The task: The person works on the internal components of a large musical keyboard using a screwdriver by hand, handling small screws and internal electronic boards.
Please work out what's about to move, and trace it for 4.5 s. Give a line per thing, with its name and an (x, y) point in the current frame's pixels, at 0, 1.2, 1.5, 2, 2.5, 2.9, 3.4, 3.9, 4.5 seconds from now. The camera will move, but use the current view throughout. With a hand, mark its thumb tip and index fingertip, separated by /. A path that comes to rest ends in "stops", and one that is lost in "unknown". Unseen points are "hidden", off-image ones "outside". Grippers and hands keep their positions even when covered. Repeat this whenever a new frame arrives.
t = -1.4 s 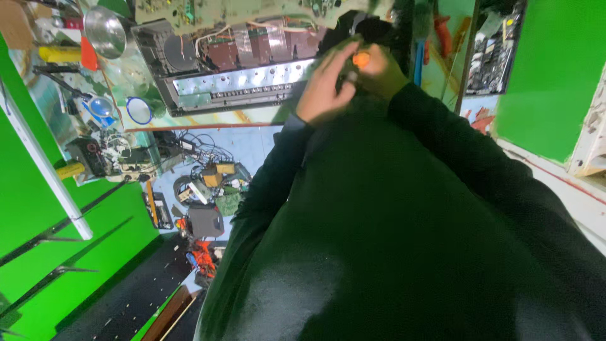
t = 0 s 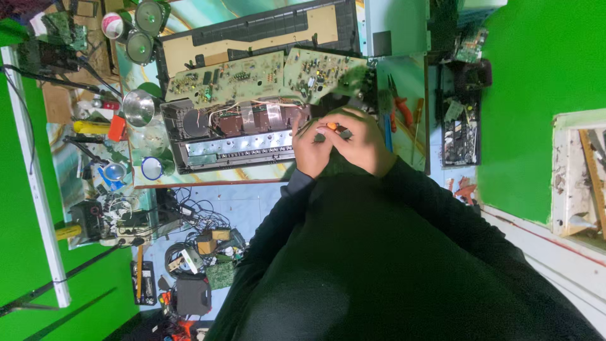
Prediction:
orange and black screwdriver: (332, 128) (330, 124) (330, 132) (331, 131) (331, 133) (333, 127) (330, 129) (338, 121) (355, 125)
left hand: (330, 129)/(328, 121) (333, 131)/(331, 118) (335, 134)/(330, 124) (334, 135)/(334, 127) (334, 136)/(334, 128) (335, 134)/(333, 118) (336, 131)/(334, 118) (335, 130)/(335, 112) (340, 131)/(341, 120)
right hand: (323, 133)/(323, 118) (330, 125)/(330, 114) (328, 134)/(327, 119) (330, 133)/(324, 122) (326, 138)/(325, 118) (330, 131)/(333, 114) (337, 126)/(330, 115) (339, 126)/(336, 106) (338, 121)/(339, 102)

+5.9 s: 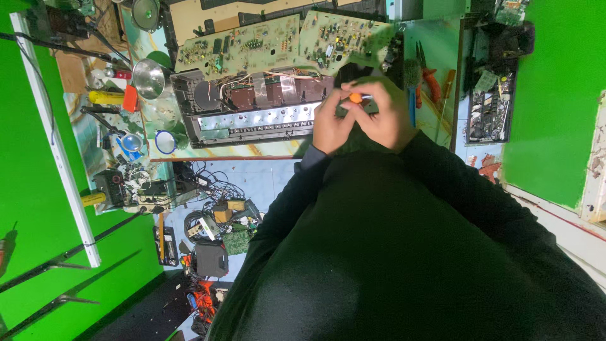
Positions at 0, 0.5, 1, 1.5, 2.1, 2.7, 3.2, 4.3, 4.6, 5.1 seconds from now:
orange and black screwdriver: (355, 99) (347, 99) (350, 97) (358, 90) (357, 89) (363, 92) (351, 94) (406, 103) (408, 101) (412, 98)
right hand: (345, 106)/(352, 87) (352, 103)/(345, 87) (346, 103)/(354, 85) (358, 94)/(358, 78) (358, 93)/(356, 77) (352, 95)/(364, 75) (368, 96)/(366, 85) (369, 104)/(368, 101) stops

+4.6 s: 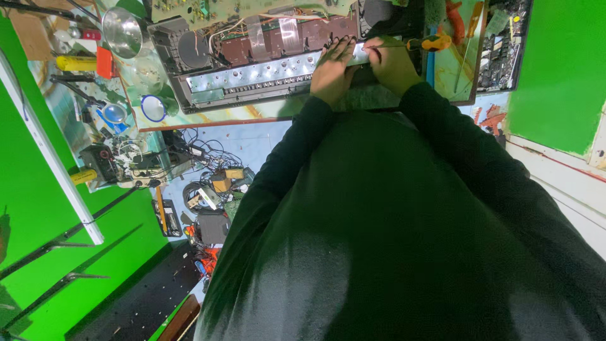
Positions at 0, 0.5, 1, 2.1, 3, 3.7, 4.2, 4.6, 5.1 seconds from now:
orange and black screwdriver: (417, 45) (421, 41) (428, 38) (422, 32) (429, 24) (428, 24) (422, 36) (425, 33) (422, 29)

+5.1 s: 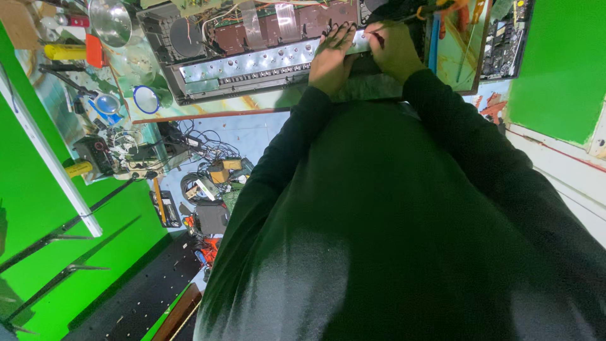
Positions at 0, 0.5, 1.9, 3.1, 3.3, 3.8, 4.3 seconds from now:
orange and black screwdriver: (424, 12) (429, 12) (434, 27) (429, 20) (434, 20) (439, 57) (432, 90)
left hand: (356, 55)/(352, 26) (354, 55)/(352, 27) (347, 56)/(350, 50) (352, 50)/(353, 41) (351, 49)/(351, 42) (355, 43)/(349, 36) (353, 41)/(359, 36)

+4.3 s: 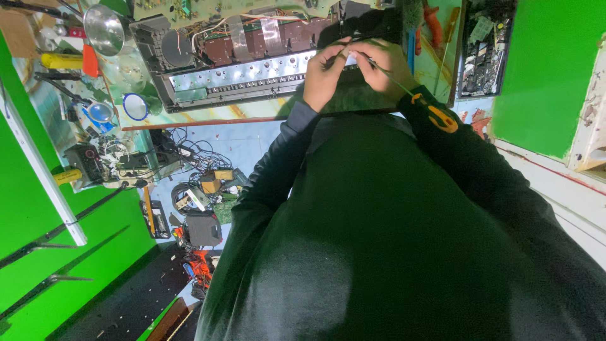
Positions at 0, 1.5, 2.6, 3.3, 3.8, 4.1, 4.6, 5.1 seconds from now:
orange and black screwdriver: (419, 100) (323, 149) (177, 207) (40, 135) outside outside outside outside
left hand: (344, 53)/(350, 49) (240, 93)/(262, 72) (170, 201)/(193, 195) (57, 139)/(68, 135) outside outside outside outside
right hand: (356, 54)/(352, 45) (261, 116)/(256, 111) (211, 175)/(209, 175) (59, 133)/(62, 127) outside outside outside outside

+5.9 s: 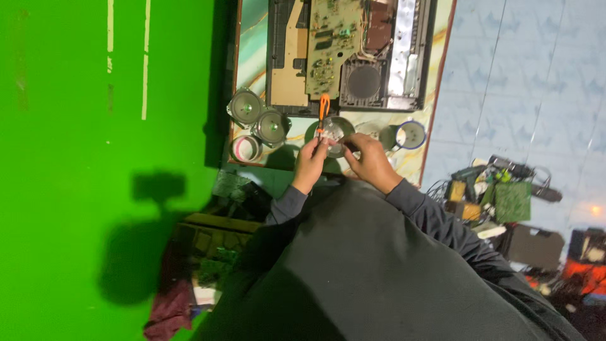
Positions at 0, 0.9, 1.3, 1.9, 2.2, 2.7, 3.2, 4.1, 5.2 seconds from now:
orange and black screwdriver: (322, 118) (334, 82) (335, 101) (360, 79) (358, 78) (369, 73) (381, 64) outside outside
left hand: (326, 141)/(334, 144) (327, 95)/(344, 102) (334, 104)/(346, 115) (366, 96)/(375, 95) (366, 99)/(376, 95) (369, 85)/(379, 90) (377, 81)/(384, 82) outside outside
right hand: (346, 150)/(344, 141) (340, 115)/(340, 111) (344, 125)/(345, 119) (364, 120)/(363, 108) (367, 121)/(367, 117) (365, 114)/(365, 107) (373, 100)/(374, 98) outside outside

